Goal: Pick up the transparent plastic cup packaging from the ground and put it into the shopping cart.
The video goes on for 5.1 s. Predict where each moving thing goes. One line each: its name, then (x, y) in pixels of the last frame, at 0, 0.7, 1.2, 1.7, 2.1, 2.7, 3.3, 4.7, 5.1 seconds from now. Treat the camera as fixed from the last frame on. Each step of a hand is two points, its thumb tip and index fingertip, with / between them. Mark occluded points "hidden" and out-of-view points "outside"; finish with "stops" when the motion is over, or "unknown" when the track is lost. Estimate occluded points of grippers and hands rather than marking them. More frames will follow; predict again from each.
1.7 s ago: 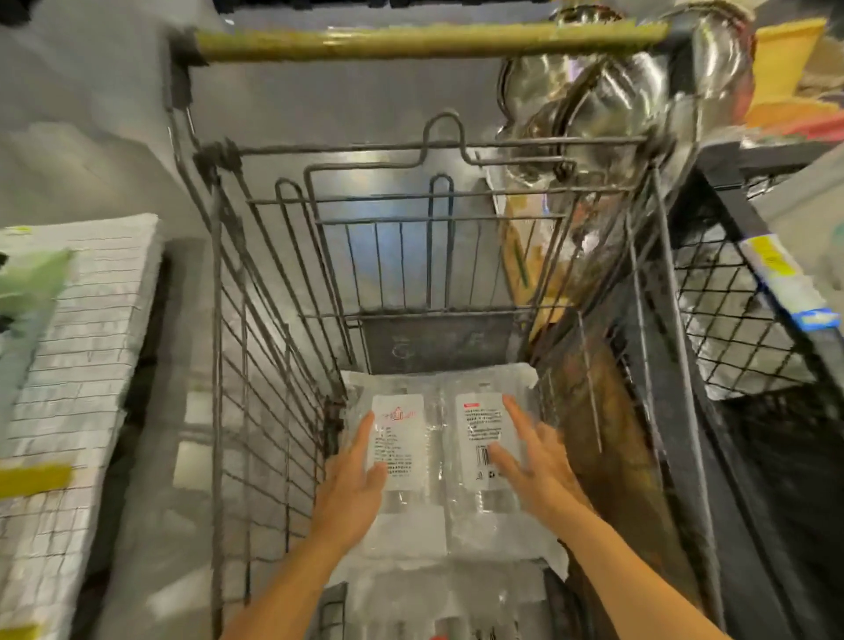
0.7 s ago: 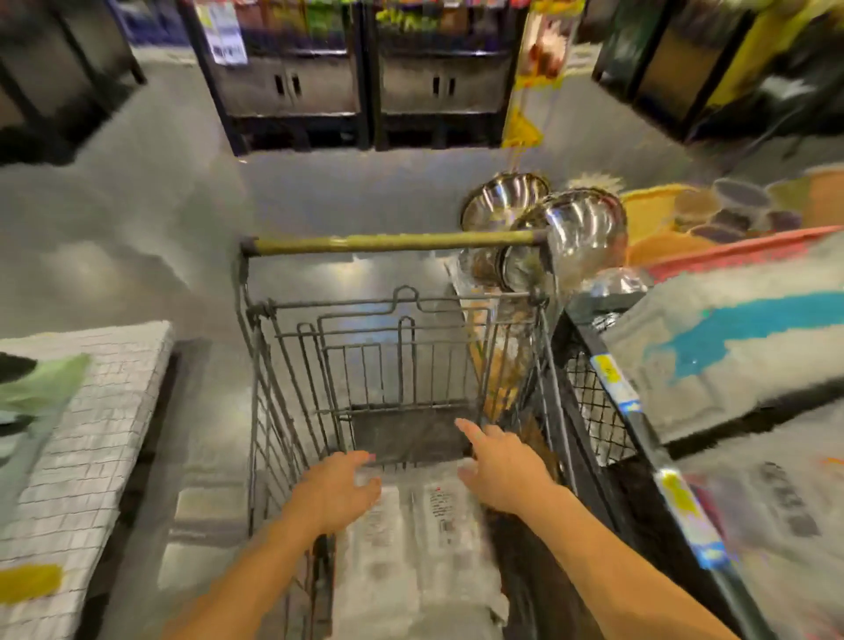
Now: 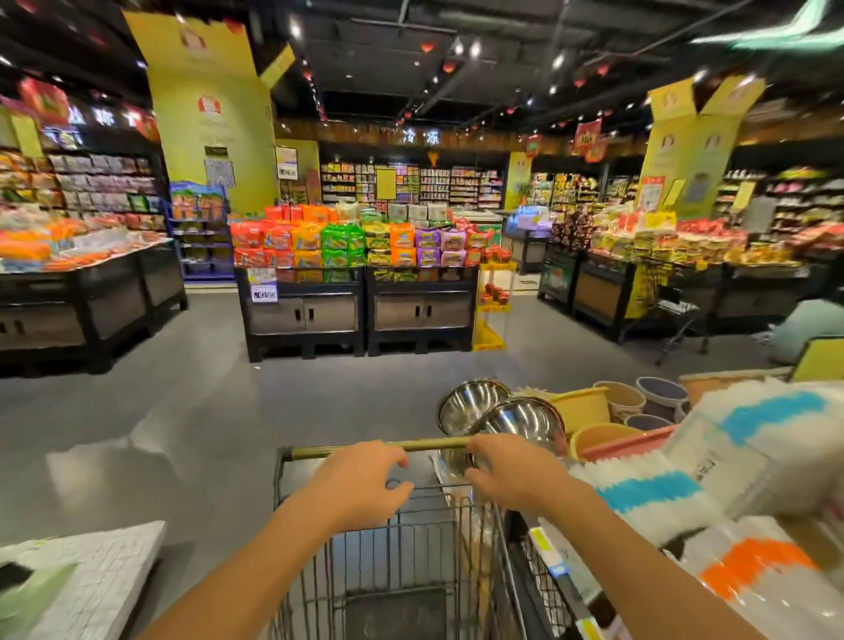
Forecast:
left hand: (415, 480)/(413, 458) outside unknown
right hand: (465, 466)/(470, 456) outside unknown

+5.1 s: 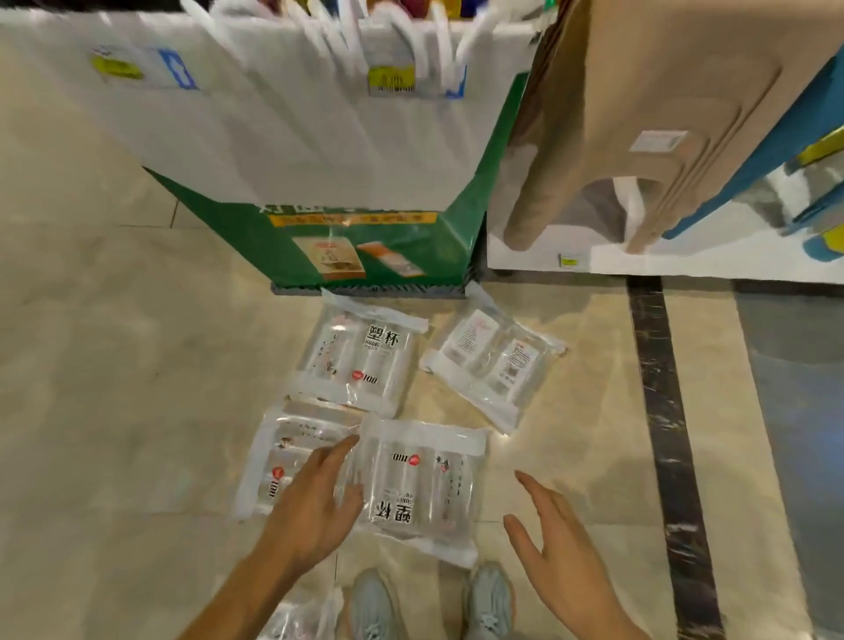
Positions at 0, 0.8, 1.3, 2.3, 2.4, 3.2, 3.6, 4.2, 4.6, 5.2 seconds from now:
clear pack of plastic cups: (419, 486) (419, 486) (499, 443) hidden hidden hidden hidden hidden hidden outside
left hand: (362, 482)/(356, 432) (396, 468)/(387, 440) (468, 405)/(451, 345) unknown
right hand: (511, 513)/(517, 466) (451, 482)/(466, 450) (582, 432)/(606, 387) unknown

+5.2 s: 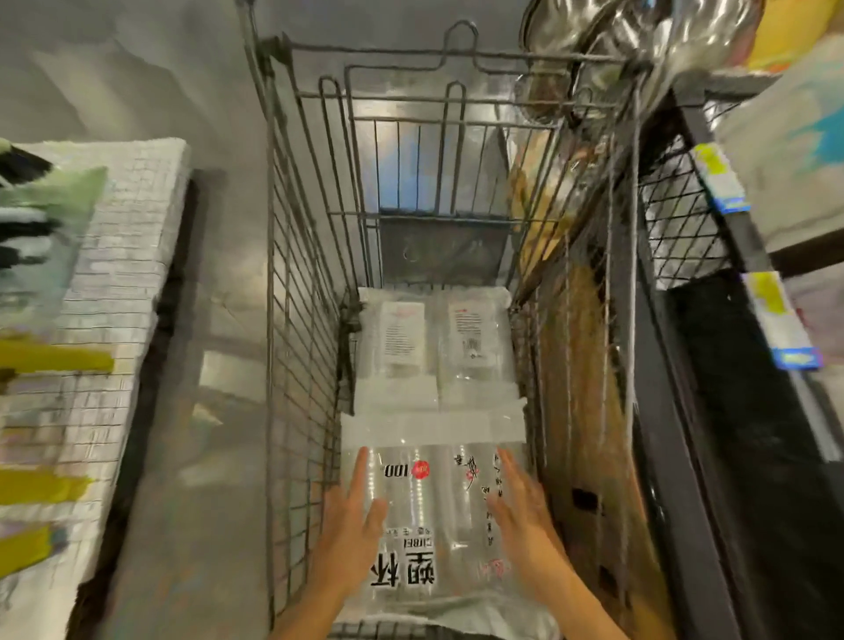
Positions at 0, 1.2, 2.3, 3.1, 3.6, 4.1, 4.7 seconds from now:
clear pack of plastic cups: (433, 515) (439, 416) stops
left hand: (390, 488)/(368, 445) (367, 191)/(371, 153) unknown
right hand: (488, 484)/(499, 442) (640, 195)/(618, 179) unknown

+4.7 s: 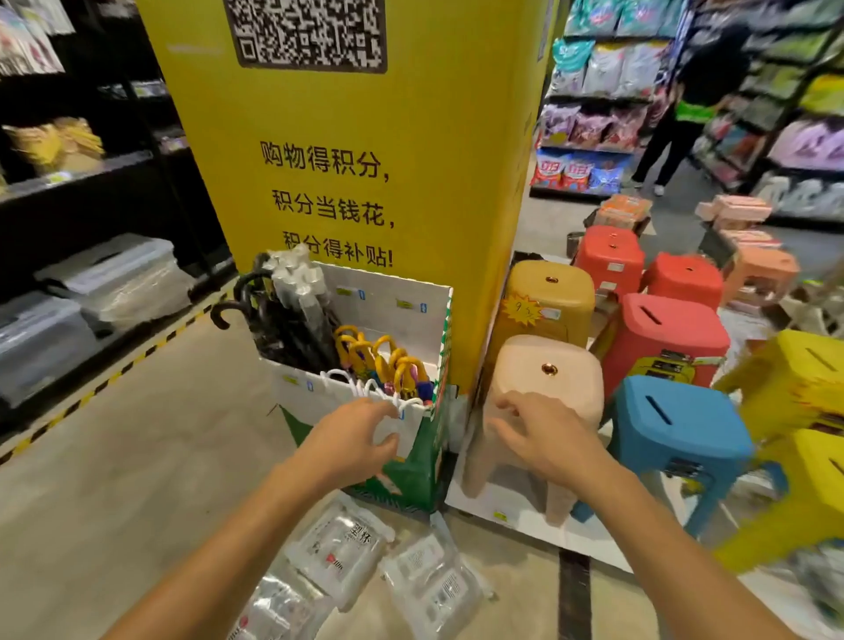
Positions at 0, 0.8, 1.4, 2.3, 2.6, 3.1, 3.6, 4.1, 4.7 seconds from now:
clear pack of plastic cups: (437, 583) (437, 583) (437, 583) (512, 526) (628, 479) outside outside hidden hidden
left hand: (400, 428)/(403, 403) (446, 457)/(461, 441) (423, 536)/(433, 515) (496, 490)/(507, 469) (597, 419)/(615, 394) (833, 364)/outside outside unknown
right hand: (493, 415)/(495, 408) (507, 484)/(520, 479) (454, 585)/(471, 577) (534, 545)/(566, 532) (666, 503)/(720, 488) outside unknown

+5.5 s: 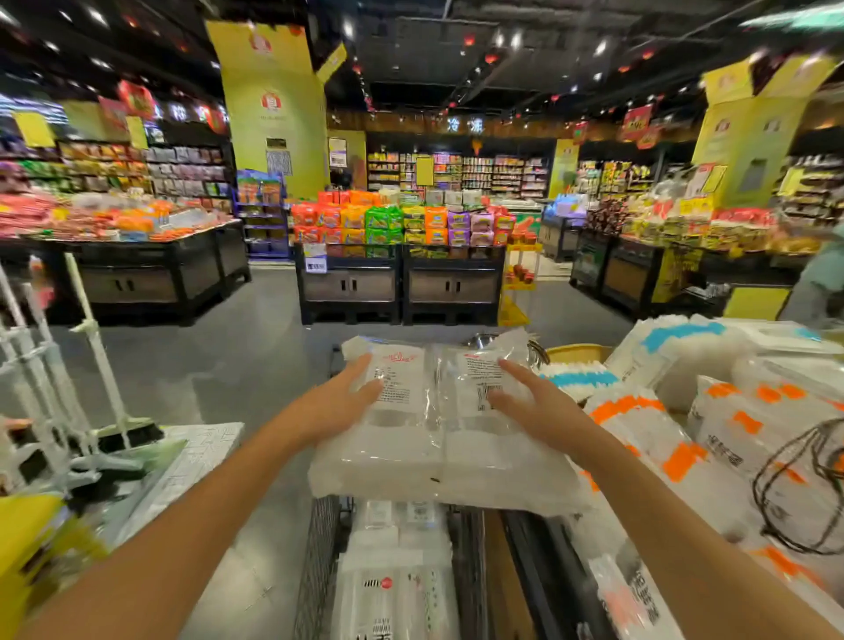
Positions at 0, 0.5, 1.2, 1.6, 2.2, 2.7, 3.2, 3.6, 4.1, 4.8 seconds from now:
clear pack of plastic cups: (438, 422) (416, 424) (398, 488) (401, 489) (404, 474) (404, 474) hidden hidden hidden hidden
left hand: (381, 378)/(371, 348) (381, 410)/(373, 388) (371, 479)/(366, 465) (375, 474)/(369, 463) (371, 398)/(369, 397) (323, 372)/(313, 372) (11, 510)/outside unknown
right hand: (485, 388)/(495, 356) (444, 419)/(453, 398) (418, 479)/(424, 462) (418, 480)/(426, 464) (418, 401)/(419, 398) (387, 364)/(384, 365) (159, 415)/(157, 410) outside unknown

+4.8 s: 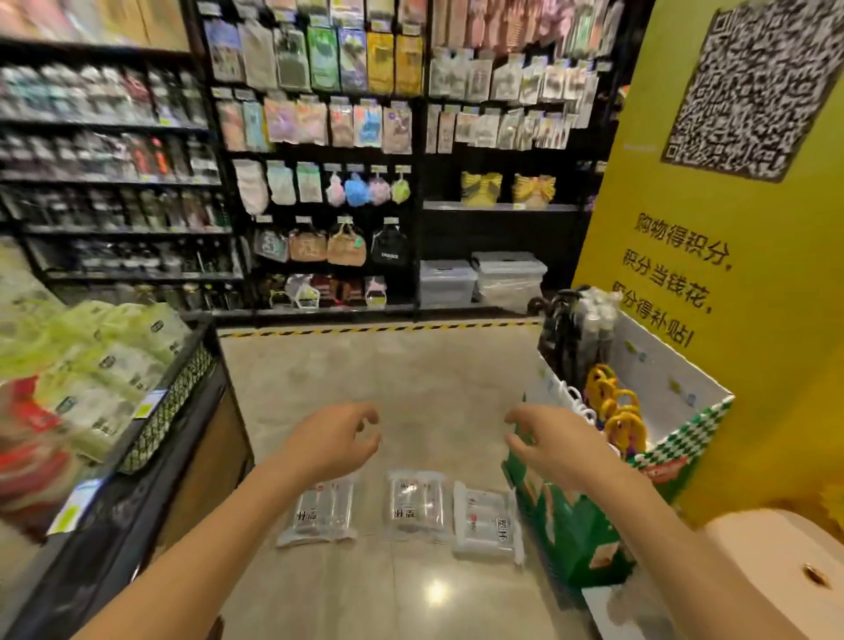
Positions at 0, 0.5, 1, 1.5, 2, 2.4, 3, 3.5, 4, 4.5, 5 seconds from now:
clear pack of plastic cups: (320, 509) (320, 509) (320, 509) (320, 509) (320, 509) (322, 507) (332, 392) (383, 257) (463, 241) (472, 304) (376, 400)
left hand: (380, 426)/(378, 414) (319, 342)/(321, 335) (312, 305)/(312, 302) (290, 352)/(292, 346) (298, 438)/(295, 432) (303, 492)/(299, 479) (311, 370)/(310, 356) (364, 231)/(364, 218) (443, 202)/(460, 193) (453, 232)/(490, 226) (385, 291)/(422, 291)
right hand: (500, 427)/(499, 415) (394, 337)/(398, 331) (369, 296)/(370, 294) (344, 349)/(347, 347) (341, 451)/(347, 441) (333, 490)/(345, 474) (348, 378)/(359, 361) (403, 244)/(420, 232) (474, 230)/(505, 220) (445, 274)/(481, 274) (296, 340)/(287, 360)

